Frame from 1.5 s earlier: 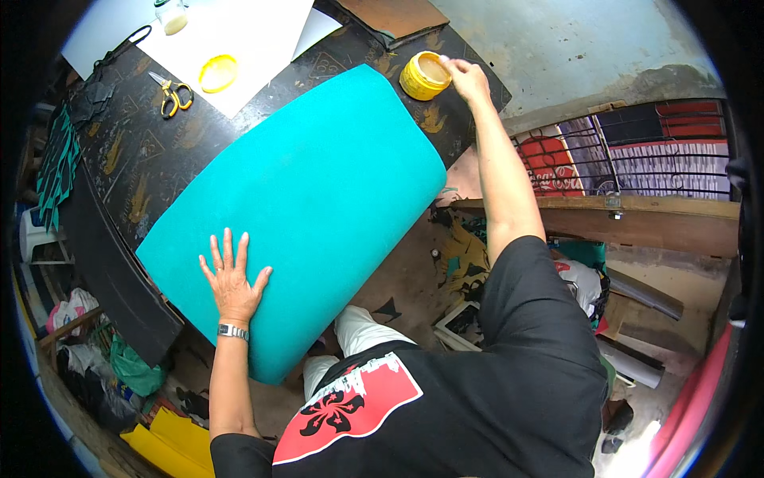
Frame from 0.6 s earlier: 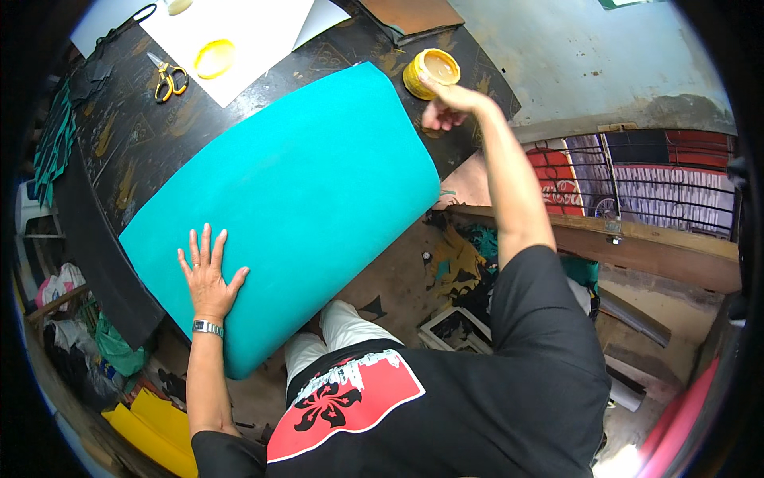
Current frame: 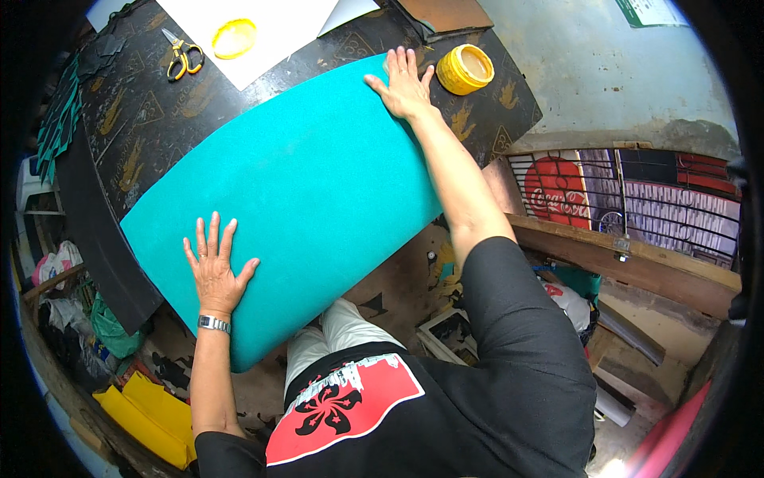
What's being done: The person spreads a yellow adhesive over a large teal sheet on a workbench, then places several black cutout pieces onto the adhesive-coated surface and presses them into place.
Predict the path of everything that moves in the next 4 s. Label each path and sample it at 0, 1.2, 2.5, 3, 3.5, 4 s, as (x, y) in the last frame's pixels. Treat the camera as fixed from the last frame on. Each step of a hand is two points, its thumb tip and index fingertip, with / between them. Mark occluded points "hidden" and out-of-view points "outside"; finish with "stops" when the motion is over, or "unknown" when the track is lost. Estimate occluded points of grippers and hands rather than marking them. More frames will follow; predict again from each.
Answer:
large teal sheet: (289, 201) (269, 221) (258, 222) (264, 229) (259, 231) (251, 234)
left hand: (257, 260)/(232, 221) (267, 274)/(235, 238) (272, 283)/(240, 238) (277, 296)/(253, 253) (274, 297)/(251, 254) (274, 302)/(246, 256)
right hand: (365, 77)/(392, 48) (274, 144)/(295, 93) (237, 170)/(256, 108) (243, 160)/(267, 103) (161, 235)/(174, 170) (174, 221)/(187, 155)

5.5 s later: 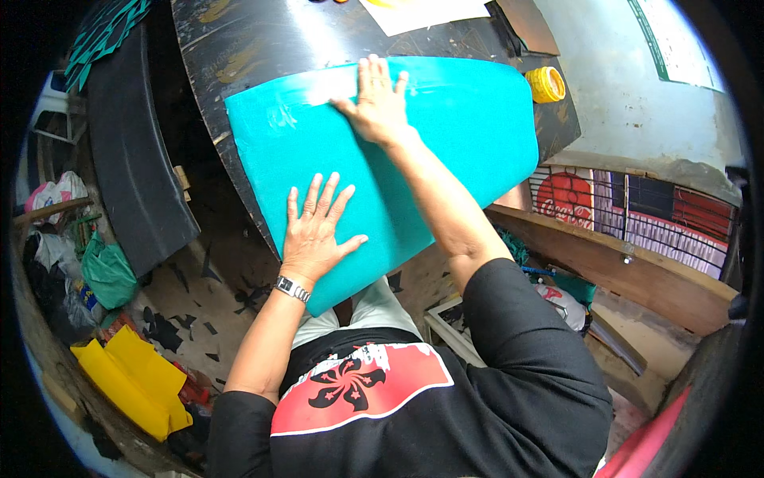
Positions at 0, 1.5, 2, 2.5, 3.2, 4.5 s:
large teal sheet: (372, 165) (399, 143) (405, 137) (402, 142) (390, 145) (363, 161)
left hand: (361, 240)/(349, 188) (338, 229)/(314, 176) (335, 232)/(311, 180) (336, 226)/(315, 175) (340, 230)/(311, 184) (347, 251)/(332, 207)
right hand: (332, 101)/(366, 61) (509, 78)/(491, 78) (471, 69)/(493, 50) (408, 103)/(422, 60) (331, 117)/(360, 67) (245, 176)/(265, 107)

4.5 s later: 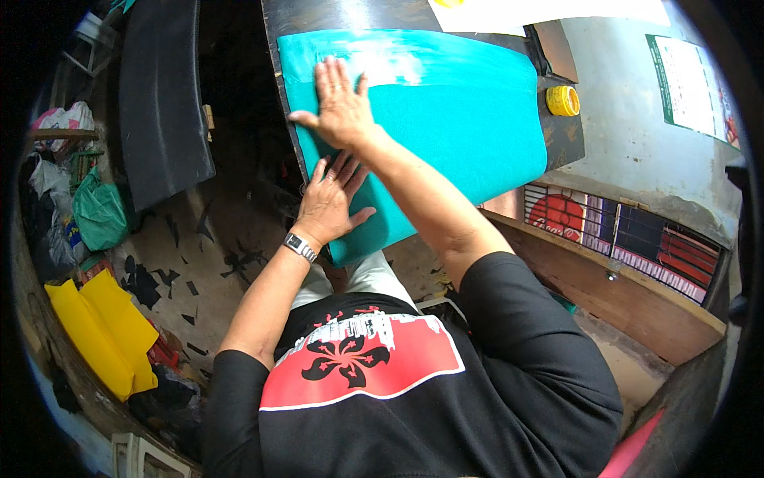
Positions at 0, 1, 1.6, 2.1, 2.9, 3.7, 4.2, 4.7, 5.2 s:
large teal sheet: (403, 129) (409, 128) (434, 126) (432, 124) (429, 120) (443, 124) (436, 126) (426, 129) (417, 129)
left hand: (368, 210)/(364, 166) (371, 208)/(358, 162) (361, 179)/(342, 131) unknown
right hand: (288, 119)/(323, 62) (281, 160)/(281, 114) (564, 92)/(566, 100) (573, 84)/(567, 112) (507, 108)/(523, 93) (488, 106)/(511, 89) (407, 116)/(428, 75) (373, 131)/(388, 81) (374, 122)/(412, 82)

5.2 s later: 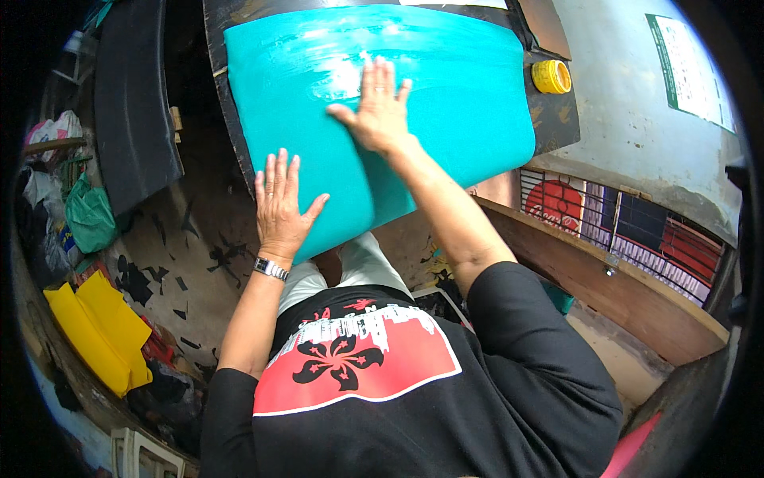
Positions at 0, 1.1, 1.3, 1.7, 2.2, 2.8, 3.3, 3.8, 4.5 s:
large teal sheet: (374, 114) (364, 114) (366, 107) (358, 107) (377, 118) (403, 108) (402, 108) (407, 107) (402, 115)
left hand: (324, 196)/(294, 155) (330, 208)/(312, 167) (334, 203)/(314, 163) (327, 212)/(329, 193) (324, 211)/(325, 185) (322, 197)/(294, 159) (317, 198)/(291, 160) unknown
right hand: (328, 110)/(370, 63) (238, 158)/(251, 90) (278, 128)/(309, 75) (240, 119)/(264, 63) (303, 153)/(306, 99) (541, 56)/(546, 68) (556, 73)/(534, 102) (490, 108)/(511, 85) (431, 103)/(456, 68)

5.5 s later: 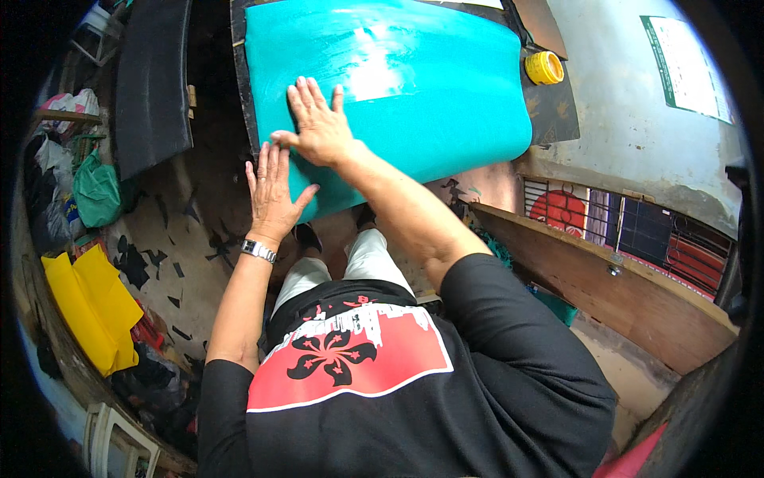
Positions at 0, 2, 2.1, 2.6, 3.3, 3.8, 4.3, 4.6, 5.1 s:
large teal sheet: (382, 96) (367, 95) (368, 94) (364, 86) (373, 92) (393, 96) (404, 94) stops
left hand: (317, 186)/(285, 142) (324, 195)/(290, 155) (325, 191)/(290, 153) (324, 185)/(289, 147) (322, 184)/(287, 146) (324, 185)/(318, 162) (346, 170)/(326, 135) (340, 170)/(320, 137) (334, 172)/(316, 137)
right hand: (274, 141)/(296, 86) (270, 137)/(282, 85) (269, 139)/(278, 88) (260, 112)/(263, 78) (306, 128)/(318, 90) (278, 113)/(266, 83) (546, 64)/(550, 73) (533, 47)/(535, 60) (540, 83)/(513, 98)

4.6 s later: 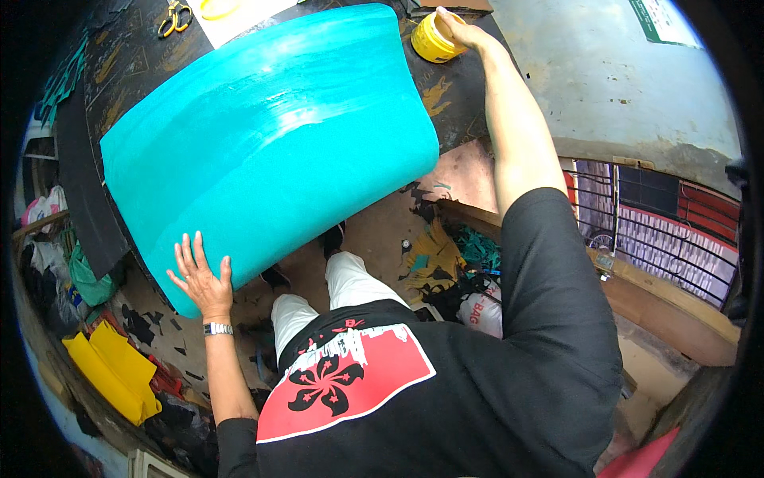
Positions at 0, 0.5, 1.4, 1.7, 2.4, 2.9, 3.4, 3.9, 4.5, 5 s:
large teal sheet: (270, 143) (273, 142) (264, 165) (255, 167) (232, 178) (225, 186) (220, 191) (220, 188) (253, 163) (273, 146)
left hand: (227, 254)/(197, 233) (224, 256)/(194, 234) (229, 251)/(201, 228) (202, 279)/(174, 259) (206, 278)/(153, 272) (209, 285)/(159, 261) (210, 282)/(160, 260) (208, 280)/(159, 261) (258, 269)/(247, 240) (252, 249)/(234, 220)
right hand: (440, 10)/(456, 25) (437, 62)/(413, 92) (249, 204)/(266, 145) (284, 177)/(309, 124) (183, 271)/(176, 214) (173, 259)/(171, 202) (165, 275)/(151, 223) (176, 280)/(154, 242) (409, 77)/(427, 71) (430, 11)/(448, 24)

